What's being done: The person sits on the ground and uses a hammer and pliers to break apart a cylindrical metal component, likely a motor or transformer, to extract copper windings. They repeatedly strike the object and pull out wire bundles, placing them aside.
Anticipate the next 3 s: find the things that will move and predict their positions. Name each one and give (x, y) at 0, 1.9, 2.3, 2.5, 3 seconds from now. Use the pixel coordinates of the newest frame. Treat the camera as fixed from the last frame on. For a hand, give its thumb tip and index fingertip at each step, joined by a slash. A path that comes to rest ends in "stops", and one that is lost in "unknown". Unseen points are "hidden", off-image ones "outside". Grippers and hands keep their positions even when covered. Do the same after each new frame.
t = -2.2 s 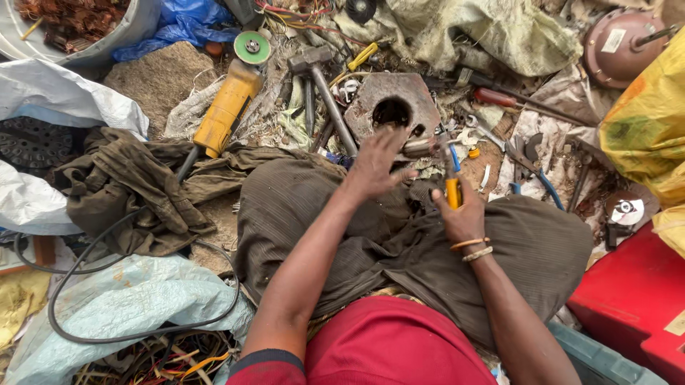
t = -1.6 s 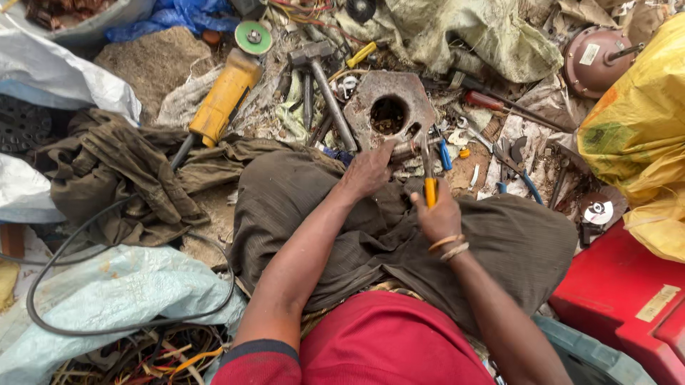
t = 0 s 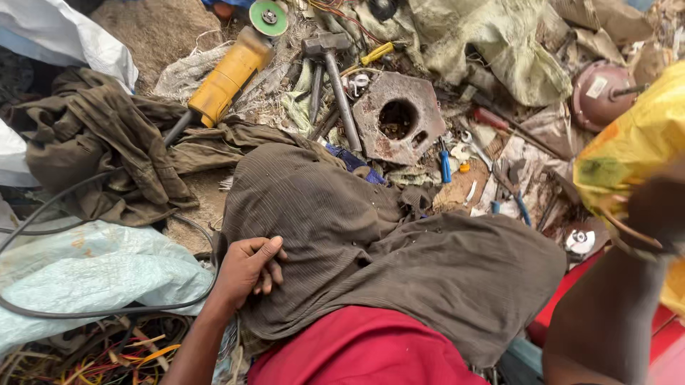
cylindrical motor armature with copper windings: hidden hidden (613, 45) (544, 84) (440, 143)
yellow-handled pliers: hidden hidden (630, 125) (569, 151) (472, 192)
left hand: (278, 240)/(283, 260) (276, 234)/(283, 257) (275, 234)/(282, 254) (274, 236)/(282, 257) (367, 196)/(356, 171)

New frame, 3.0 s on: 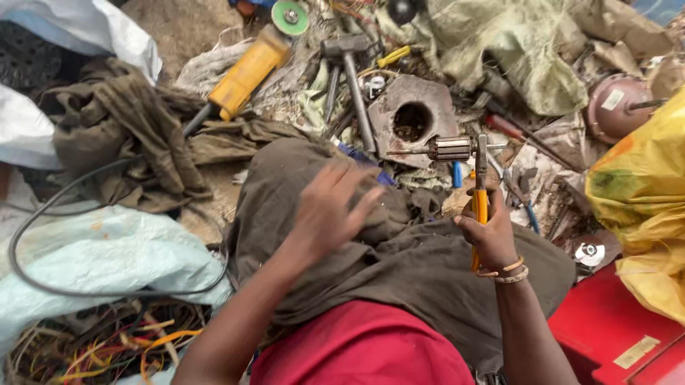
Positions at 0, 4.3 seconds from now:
left hand: (377, 195)/(368, 170) (299, 161)/(286, 146)
right hand: (459, 220)/(472, 194) (615, 137)/(641, 119)

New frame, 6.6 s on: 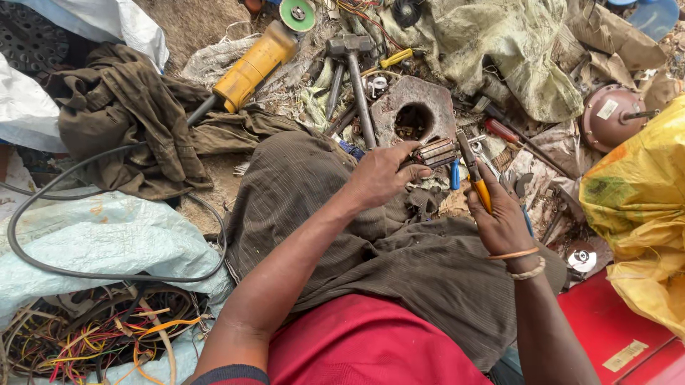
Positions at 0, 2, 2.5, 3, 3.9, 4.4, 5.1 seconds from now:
cylindrical motor armature with copper windings: (437, 153) (470, 117) hidden hidden hidden hidden (444, 170)
yellow-handled pliers: (478, 186) (511, 142) hidden hidden (559, 139) (515, 169) (476, 209)
left hand: (430, 173)/(419, 142) (314, 162)/(299, 144) (315, 165)/(300, 146) (310, 166)/(297, 147) (313, 160)/(299, 143) (312, 163)/(301, 144) (422, 169)/(427, 194)
right hand: (472, 194)/(479, 163) (533, 157)/(532, 130) (577, 147)/(583, 132) (656, 149)/(672, 128) (566, 150)/(569, 142) (521, 179)/(533, 170) (450, 227)/(460, 212)

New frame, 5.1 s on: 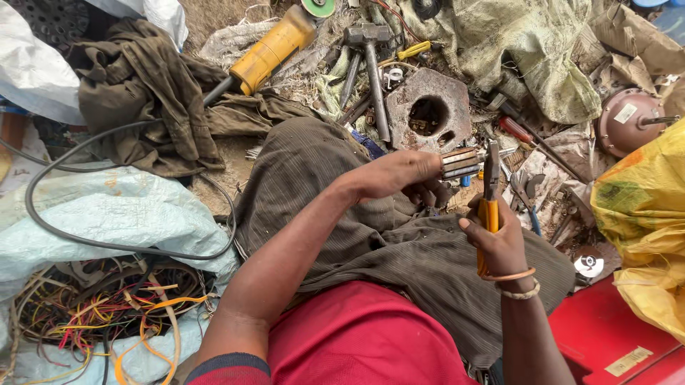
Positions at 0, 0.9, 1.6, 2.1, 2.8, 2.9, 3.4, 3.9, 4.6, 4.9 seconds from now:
cylindrical motor armature with copper windings: (458, 164) (415, 173) (406, 175) (409, 187) (410, 178) (411, 177) (386, 175) (388, 156) (393, 148) (396, 151)
yellow-handled pliers: (489, 205) (471, 225) (424, 217) (426, 224) (434, 224) (434, 222) (398, 211) stops
blue-handled screwdriver: (466, 179) (466, 179) (466, 179) (466, 179) (466, 179) (466, 179) (466, 179) (464, 164) (428, 193) (429, 189)
left hand: (437, 160)/(439, 188) (434, 187)/(425, 155) (420, 199)/(421, 170) (421, 210)/(428, 181) (421, 191)/(423, 160) (421, 190)/(423, 158) (406, 195)/(396, 169) (410, 184)/(401, 155) (415, 179)/(406, 146) (418, 177)/(408, 148)
right hand: (461, 223)/(471, 208) (461, 240)/(489, 204) (425, 209)/(419, 193) (416, 217)/(415, 198) (432, 234)/(426, 203) (436, 229)/(429, 202) (444, 165)/(466, 157) (452, 171)/(462, 175) (424, 208)/(433, 191) (425, 208)/(433, 190)

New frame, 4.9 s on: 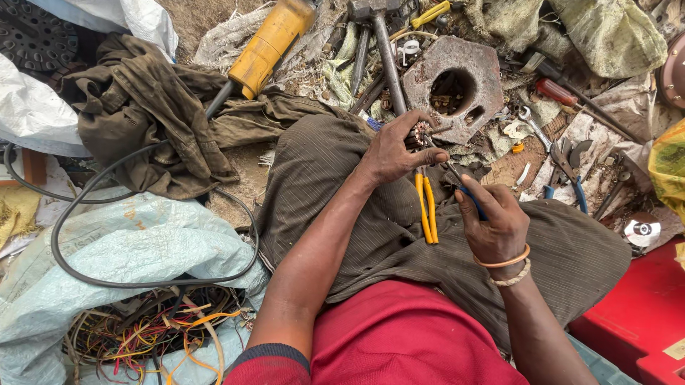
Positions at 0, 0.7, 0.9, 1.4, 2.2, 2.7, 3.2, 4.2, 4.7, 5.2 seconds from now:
cylindrical motor armature with copper windings: (418, 134) (423, 151) (422, 140) (431, 147) (455, 179) (451, 186) (452, 197) (425, 161) (427, 160) (430, 158)
blue-handled screwdriver: (463, 189) (469, 186) (466, 181) (479, 180) (485, 184) (477, 190) (481, 200) (491, 194) (484, 207) (490, 207)
left hand: (446, 162)/(432, 127) (443, 166)/(427, 137) (445, 161)/(429, 130) (445, 155)/(444, 141) (454, 160)/(458, 155) (438, 148)/(439, 148) outside (446, 183)/(435, 148) (449, 182)/(438, 151) (448, 178)/(441, 148)
right hand: (456, 196)/(464, 176) (458, 193)/(460, 172) (453, 187)/(456, 167) (447, 187)/(475, 175) (452, 194)/(465, 174) (466, 197)/(454, 168) (466, 206)/(458, 182) (479, 203)/(484, 179) (476, 221)/(479, 200) (479, 222)/(486, 201)

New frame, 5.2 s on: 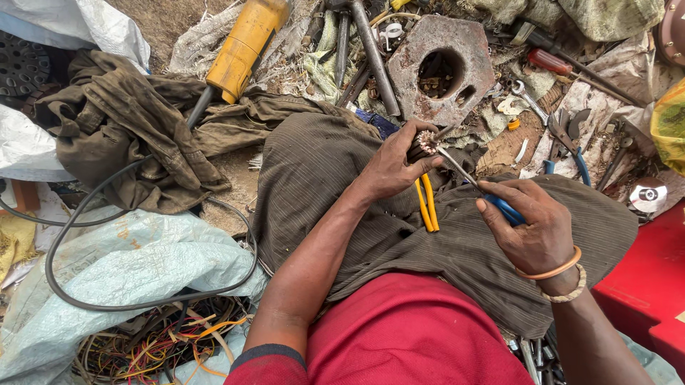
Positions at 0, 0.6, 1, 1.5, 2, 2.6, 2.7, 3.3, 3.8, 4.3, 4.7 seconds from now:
cylindrical motor armature with copper windings: (424, 143) (423, 146) (418, 139) (416, 135) (417, 136) (416, 132) (416, 132) (409, 131) (402, 128) (394, 125) (403, 129)
blue-handled screwdriver: (485, 194) (487, 191) (471, 175) (475, 188) (476, 191) (459, 174) (457, 173) (457, 179) (453, 177) (434, 172) (463, 177)
left hand: (443, 162)/(434, 132) (444, 161)/(436, 130) (438, 152)/(424, 124) (437, 155)/(431, 122) (439, 161)/(433, 126) (440, 152)/(420, 131) (441, 150)/(418, 131) (437, 148)/(421, 130) (429, 140)/(419, 122) (422, 133)/(414, 123) (429, 144)/(424, 134)
right hand: (478, 205)/(484, 183) (479, 200)/(476, 182) (474, 195)/(458, 168) (465, 193)/(466, 172) (468, 200)/(466, 178) (458, 188)/(455, 162) (456, 188)/(453, 161) (449, 188)/(449, 161) (441, 182)/(442, 156) (423, 175)/(429, 152) (452, 187)/(449, 160)

